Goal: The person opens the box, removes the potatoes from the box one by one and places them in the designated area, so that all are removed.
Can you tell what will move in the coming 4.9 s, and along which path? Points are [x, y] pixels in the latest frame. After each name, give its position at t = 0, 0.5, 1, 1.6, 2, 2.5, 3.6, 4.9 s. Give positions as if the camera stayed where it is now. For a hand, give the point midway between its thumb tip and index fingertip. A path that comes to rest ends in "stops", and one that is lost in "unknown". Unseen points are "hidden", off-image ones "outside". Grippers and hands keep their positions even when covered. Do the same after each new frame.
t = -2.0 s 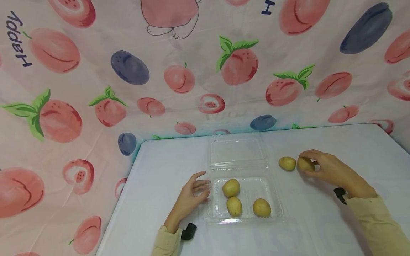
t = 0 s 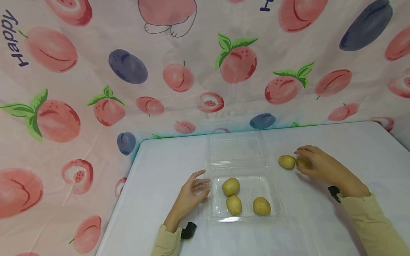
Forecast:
yellow potato: [261, 206] [261, 206] [261, 206] [261, 206] [261, 206] [261, 206] [260, 205] [262, 198]
right hand: [296, 162] [292, 164] [284, 169] [275, 177] [269, 183] [262, 192] [257, 206] [259, 198]

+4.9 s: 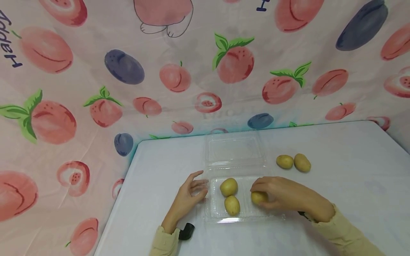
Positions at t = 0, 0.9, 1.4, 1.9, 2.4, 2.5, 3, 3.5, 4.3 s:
yellow potato: [259, 198] [267, 188] [271, 184] [277, 180] [281, 178] [282, 177] [285, 175] [288, 176] [288, 177]
right hand: [257, 198] [265, 190] [269, 185] [274, 183] [278, 180] [279, 180] [283, 178] stops

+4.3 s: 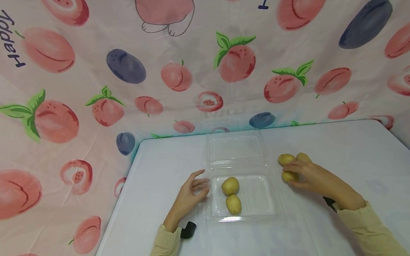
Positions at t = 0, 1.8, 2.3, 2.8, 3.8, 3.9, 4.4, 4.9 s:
right hand: [287, 178] [279, 174] [273, 175] [265, 175] [249, 176] [247, 177] [243, 178] [238, 180]

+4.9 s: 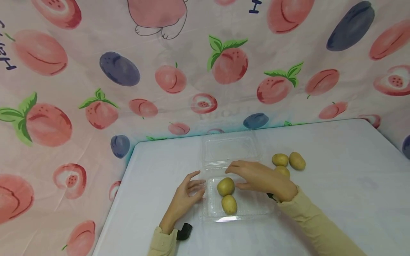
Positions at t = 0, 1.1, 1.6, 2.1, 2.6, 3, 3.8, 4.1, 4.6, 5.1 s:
yellow potato: [226, 187] [225, 187] [224, 187] [224, 188] [225, 187] [229, 184] [240, 178] [245, 176] [252, 173] [260, 171]
right hand: [233, 180] [226, 185] [223, 189] [223, 189] [224, 189] [229, 187] [240, 180] [245, 179] [252, 176] [260, 173]

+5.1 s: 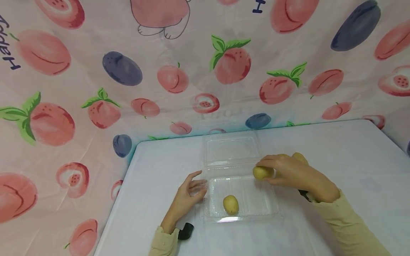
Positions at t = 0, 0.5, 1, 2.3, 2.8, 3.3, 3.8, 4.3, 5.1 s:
yellow potato: [263, 171] [268, 170] [276, 169] [297, 172] [302, 174] [304, 176] stops
right hand: [262, 173] [267, 172] [274, 172] [297, 174] [301, 175] stops

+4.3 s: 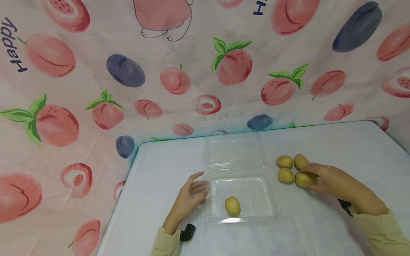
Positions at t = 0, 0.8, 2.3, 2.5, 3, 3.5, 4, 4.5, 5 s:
right hand: [305, 178] [302, 177] [267, 175] [262, 174] [250, 179] [243, 183] [238, 188] [232, 194] [230, 199]

